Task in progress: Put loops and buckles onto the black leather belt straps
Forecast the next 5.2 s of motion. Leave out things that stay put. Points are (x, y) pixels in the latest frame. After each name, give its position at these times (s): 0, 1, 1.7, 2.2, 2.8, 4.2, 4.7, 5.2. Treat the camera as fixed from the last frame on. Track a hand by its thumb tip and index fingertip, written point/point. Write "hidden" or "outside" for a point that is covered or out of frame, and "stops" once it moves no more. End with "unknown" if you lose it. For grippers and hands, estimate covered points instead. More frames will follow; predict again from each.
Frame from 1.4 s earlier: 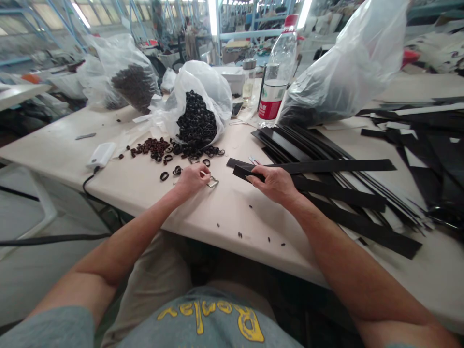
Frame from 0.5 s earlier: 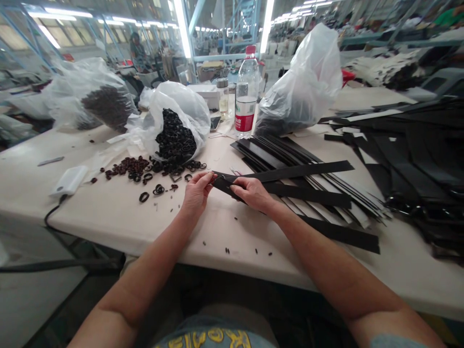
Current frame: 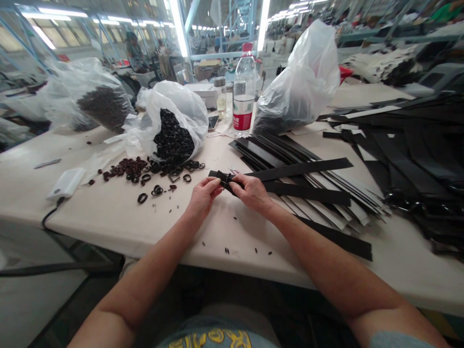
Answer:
black leather belt strap: (290, 215) (276, 210) (274, 210) (281, 211) (288, 212) (254, 160) (245, 164) (236, 145)
metal belt buckle: (226, 180) (225, 183) (227, 184) (227, 181) (229, 188) (234, 202) (223, 182) (228, 181)
left hand: (220, 179)/(217, 181) (217, 179)/(213, 181) (222, 181)/(210, 168) (221, 182)/(221, 180) (227, 188)/(229, 180) (235, 204)/(237, 205) (227, 189)/(228, 188) (234, 190)/(231, 197)
right hand: (230, 184)/(229, 187) (230, 190)/(228, 193) (224, 188)/(227, 195) (228, 182)/(234, 192) (227, 191)/(231, 198) (245, 161)/(230, 172) (221, 192)/(218, 185) (226, 184)/(222, 186)

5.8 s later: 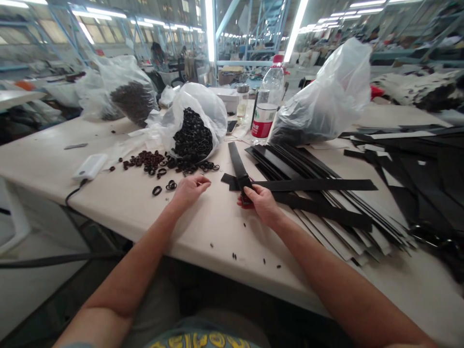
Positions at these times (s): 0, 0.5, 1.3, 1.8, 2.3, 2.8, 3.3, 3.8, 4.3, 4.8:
black leather belt strap: (238, 166) (233, 169) (237, 167) (233, 168) (231, 169) (232, 170) (233, 166) (231, 168) (221, 176) (223, 175)
black belt loop: (208, 183) (221, 179) (236, 186) (238, 187) (239, 190) (239, 192) (239, 188) (240, 185) (236, 190) (238, 191)
left hand: (213, 186)/(213, 186) (220, 181)/(216, 184) (235, 188)/(231, 186) (237, 190)/(235, 183) (238, 191)/(239, 187) (240, 196)/(240, 193) (239, 194)/(241, 189) (237, 186)/(231, 188) (232, 182)/(232, 183) (231, 187)/(234, 187)
right hand: (240, 186)/(244, 192) (238, 189)/(242, 196) (239, 190)/(240, 195) (235, 196)/(236, 198) (234, 196)/(236, 199) (236, 202)/(236, 200) (238, 192)/(236, 192) (240, 189)/(240, 193) (236, 195)/(238, 201) (238, 193)/(240, 199)

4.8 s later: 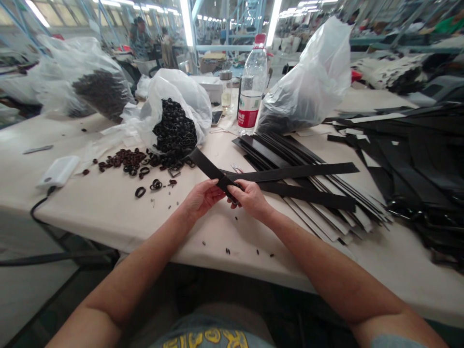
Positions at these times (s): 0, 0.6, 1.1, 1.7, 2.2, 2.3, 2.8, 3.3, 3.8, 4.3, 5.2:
black leather belt strap: (210, 169) (216, 169) (212, 168) (197, 179) (234, 138) (287, 109) outside hidden hidden hidden hidden
black leather belt strap: (290, 173) (290, 173) (290, 173) (290, 173) (290, 173) (290, 173) (290, 173) (284, 174) (280, 177) (279, 181) (287, 186)
left hand: (218, 181)/(223, 181) (226, 186)/(229, 182) (220, 177)/(223, 180) (227, 188)/(232, 181) (226, 199)/(231, 176) (228, 195)/(231, 174) (227, 186)/(223, 170) (205, 169)/(205, 161) (218, 176)/(211, 165) (220, 181)/(212, 168) (220, 181)/(221, 182)
right hand: (226, 187)/(229, 193) (227, 184)/(229, 191) (226, 183)/(228, 188) (218, 196)/(213, 188) (248, 166)/(249, 162) (302, 139)/(299, 135) outside (243, 188)/(241, 173) (239, 185)/(240, 175) (225, 189)/(226, 178) (229, 185)/(232, 184)

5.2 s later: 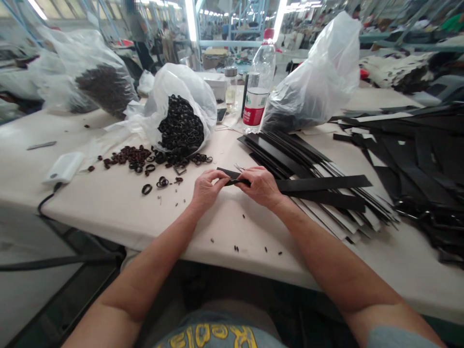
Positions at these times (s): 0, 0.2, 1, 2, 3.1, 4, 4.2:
black leather belt strap: (297, 185) (307, 186) (311, 186) (313, 185) (311, 184) (309, 191) (311, 193)
black belt loop: hidden hidden (179, 170) (230, 164) (232, 167) (235, 173) (238, 172)
left hand: (228, 179)/(229, 180) (245, 200)/(243, 205) (179, 168)/(183, 168) (229, 165)/(225, 165) (235, 169)/(230, 170) (237, 177)/(239, 179) (234, 173)/(236, 168)
right hand: (236, 183)/(239, 182) (245, 175)/(247, 175) (243, 175)/(245, 174) (244, 170)/(246, 171) (241, 173)/(246, 173) (244, 177)/(246, 176) (245, 176)/(248, 175)

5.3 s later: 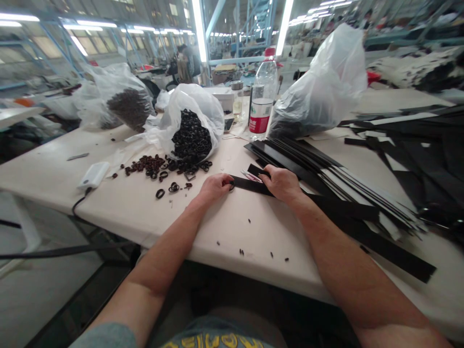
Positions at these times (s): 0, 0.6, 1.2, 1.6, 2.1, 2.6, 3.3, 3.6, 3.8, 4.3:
black leather belt strap: (334, 215) (325, 212) (326, 217) (323, 216) (322, 214) (320, 218) (304, 215) (298, 211) stops
metal belt buckle: hidden hidden (189, 173) (194, 169) (230, 167) (240, 174) (242, 177) stops
black belt loop: (231, 187) (221, 177) stops
left hand: (229, 186)/(234, 182) (201, 170)/(204, 170) (189, 176)/(188, 175) (190, 170)/(191, 172) (226, 165)/(223, 167) (236, 169)/(233, 170) (239, 172)/(232, 173) (242, 174)/(239, 176) (241, 173)/(238, 173) (242, 173)/(233, 172)
right hand: (261, 174)/(264, 174) (257, 176)/(261, 176) (253, 179)/(257, 178) (252, 179)/(256, 178) (253, 179)/(254, 179) (251, 181)/(250, 181) (253, 184)/(249, 187) (250, 181)/(245, 184) (248, 181)/(243, 183) (245, 180)/(246, 185)

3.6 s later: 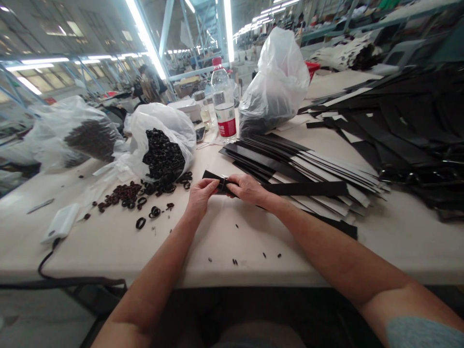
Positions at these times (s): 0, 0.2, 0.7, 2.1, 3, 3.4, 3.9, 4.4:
black leather belt strap: (279, 203) (279, 203) (278, 202) (277, 200) (233, 152) (231, 154) (224, 153) (224, 156)
left hand: (219, 181)/(217, 183) (217, 180)/(215, 181) (217, 180)/(210, 180) (215, 182)/(211, 182) (224, 194)/(222, 192) (224, 189)/(223, 186) (230, 188)/(228, 191) (173, 172)/(174, 176)
right hand: (228, 185)/(225, 189) (226, 186)/(223, 189) (222, 186)/(225, 191) (223, 181)/(225, 179) (226, 171)/(229, 180) (215, 191)/(214, 185) (222, 177)/(216, 181) (223, 173)/(225, 180)

